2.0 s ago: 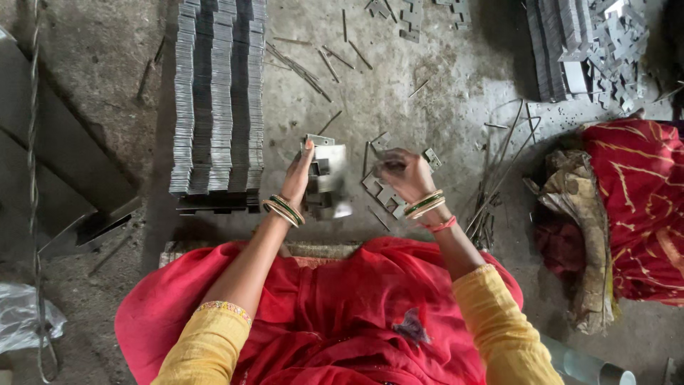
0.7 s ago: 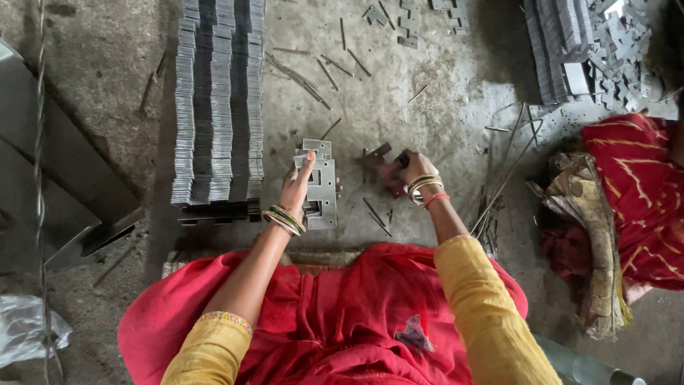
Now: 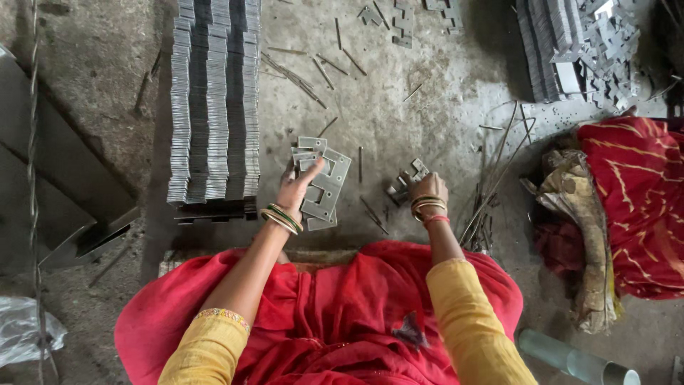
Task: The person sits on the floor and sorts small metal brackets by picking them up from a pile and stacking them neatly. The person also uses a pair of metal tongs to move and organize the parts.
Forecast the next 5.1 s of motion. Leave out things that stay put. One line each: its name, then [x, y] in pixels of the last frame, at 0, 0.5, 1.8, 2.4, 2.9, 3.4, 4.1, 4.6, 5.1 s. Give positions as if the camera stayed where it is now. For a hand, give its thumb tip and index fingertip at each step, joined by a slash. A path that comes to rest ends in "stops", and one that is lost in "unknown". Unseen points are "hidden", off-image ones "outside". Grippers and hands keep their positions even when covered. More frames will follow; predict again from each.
bunch of notched metal brackets: [321, 182] [310, 173] [306, 169] [303, 170] [306, 173] [306, 171] [317, 167] [306, 190] [328, 193]
single notched metal bracket: [406, 182] [425, 185] [301, 104] [301, 67] [303, 79] [286, 66] [454, 163] [413, 196] hidden
thin metal scrap strips: [294, 79] [294, 79] [294, 79] [282, 46] [278, 39] [288, 24] [420, 181] [504, 140] [504, 140]
left hand: [317, 166]/[312, 156] [306, 165]/[312, 160] [310, 159]/[311, 152] [311, 155]/[311, 152] [314, 156]/[306, 154] [310, 153]/[310, 149] [324, 152]/[315, 145] [329, 207]/[325, 189] [334, 222]/[331, 209]
right hand: [402, 173]/[424, 184] [424, 190]/[433, 191] [318, 100]/[314, 92] [313, 60]/[316, 57] [305, 68]/[310, 63] [295, 61]/[305, 55] [459, 159]/[463, 161] [411, 205]/[410, 205] [343, 182]/[345, 171]

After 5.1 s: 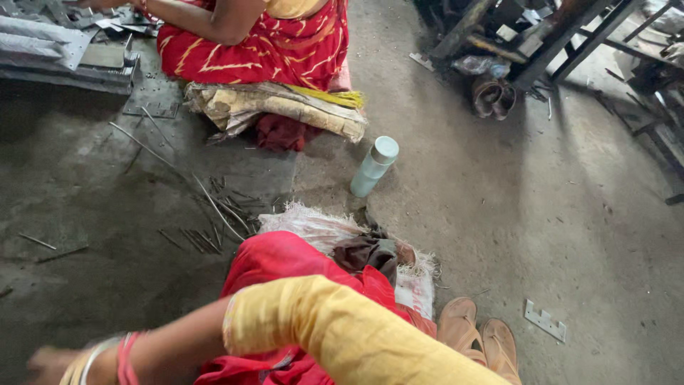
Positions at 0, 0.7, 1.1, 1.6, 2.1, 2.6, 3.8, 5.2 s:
bunch of notched metal brackets: outside [147, 350] [139, 351] [133, 345] [118, 374] [103, 384] outside outside
left hand: [179, 371]/[166, 366] [125, 370]/[125, 356] [120, 370]/[118, 362] [116, 377]/[109, 367] [72, 373]/[97, 378] outside/[48, 372] outside outside
right hand: [113, 375]/[104, 364] [164, 348]/[125, 327] [154, 350]/[124, 339] [156, 348]/[132, 349] [137, 364]/[119, 359] outside/[81, 378] outside/[73, 384] outside

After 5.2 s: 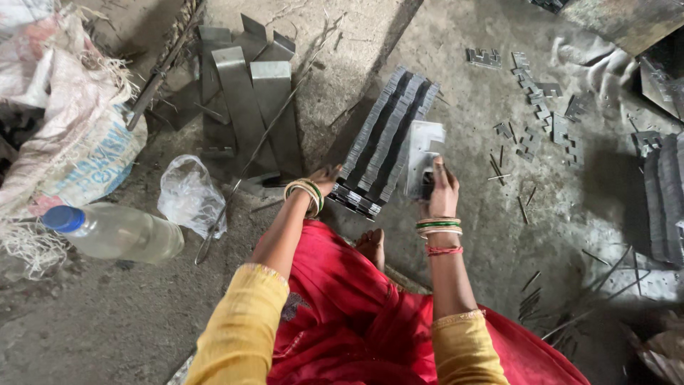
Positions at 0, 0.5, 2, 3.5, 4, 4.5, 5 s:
bunch of notched metal brackets: [425, 158] [364, 183] [429, 209] [438, 124] [433, 204] [428, 205] [427, 204]
left hand: [341, 170]/[330, 166] [341, 171]/[344, 162] [351, 157]/[347, 154] [397, 57]/[391, 68] [408, 106]/[398, 105] [407, 104]/[401, 101] [401, 106]/[398, 103]
right hand: [438, 165]/[430, 166] [361, 198]/[378, 192] [423, 204]/[423, 208] [440, 123]/[437, 126] [437, 206]/[443, 207] [432, 206]/[439, 209] [431, 205]/[438, 208]

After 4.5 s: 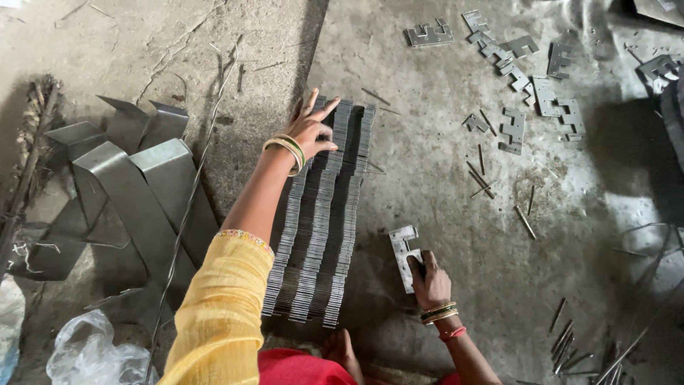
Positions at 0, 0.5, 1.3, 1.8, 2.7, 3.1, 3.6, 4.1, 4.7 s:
bunch of notched metal brackets: [406, 257] [405, 257] [404, 256] [402, 256] [402, 256] [401, 256] [393, 255] [415, 297] [425, 310]
left hand: [334, 150]/[325, 147] [330, 148]/[326, 143] [329, 150]/[323, 149] [326, 152]/[321, 146] [329, 149]/[323, 147] [315, 140]/[320, 145] [325, 204]/[320, 193] [335, 275]/[325, 257] [336, 277]/[327, 263]
right hand: [411, 260]/[421, 256] [409, 260]/[419, 256] [408, 260]/[418, 257] [406, 260]/[417, 254] [405, 260]/[417, 255] [403, 261]/[416, 257] [397, 266]/[406, 253] [421, 301]/[423, 286] [464, 289]/[476, 260]

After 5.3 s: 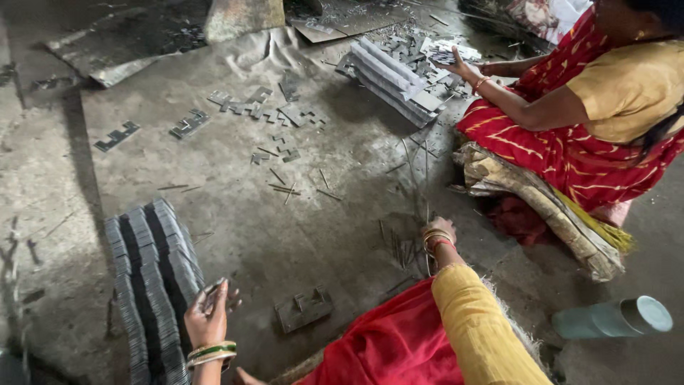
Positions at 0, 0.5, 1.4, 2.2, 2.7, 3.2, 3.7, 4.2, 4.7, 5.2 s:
bent wire tongs: [421, 192] [433, 187] [330, 132] [315, 180] [318, 197] stops
dark brown rag: hidden hidden hidden hidden hidden [526, 363] [541, 306] [395, 276] [383, 263] [346, 236]
overlapping flat metal brackets: [294, 114] [294, 114] [275, 144] [275, 197] stops
left hand: [223, 287]/[224, 281] [228, 288]/[227, 284] [256, 291]/[252, 286] [266, 287]/[258, 283] [267, 279]/[264, 273] [253, 293]/[249, 292] [359, 289]/[387, 279] [371, 287]/[404, 269] [350, 292]/[385, 274] [301, 279]/[346, 249]
right hand: [424, 229]/[433, 225] [437, 212]/[447, 203] [331, 156]/[336, 152] [337, 229]/[339, 210] [533, 269]/[540, 259] outside/[521, 370] [579, 321]/[562, 317] [404, 292]/[404, 271] [385, 284]/[371, 263] [342, 238]/[336, 219]

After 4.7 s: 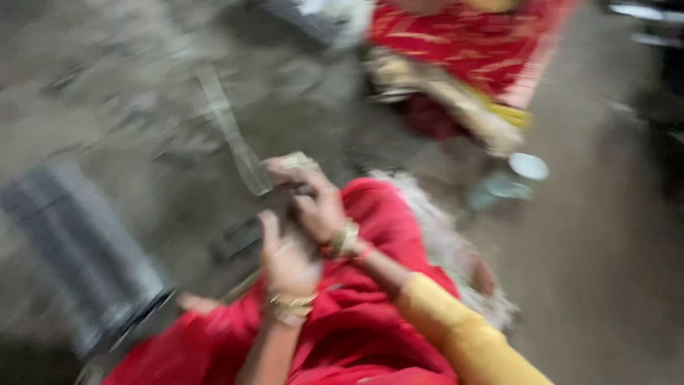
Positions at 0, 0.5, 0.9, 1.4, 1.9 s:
dark brown rag: [291, 182] [244, 161] [217, 217] [450, 205] [434, 252]
left hand: [262, 217]/[299, 193] [200, 216]/[248, 175] [180, 218]/[216, 179] [186, 214]/[222, 189] [324, 55]/[322, 48]
right hand: [294, 202]/[275, 184] [241, 163]/[230, 143] [224, 239]/[215, 201] [444, 190]/[453, 185] [421, 292]/[428, 266]

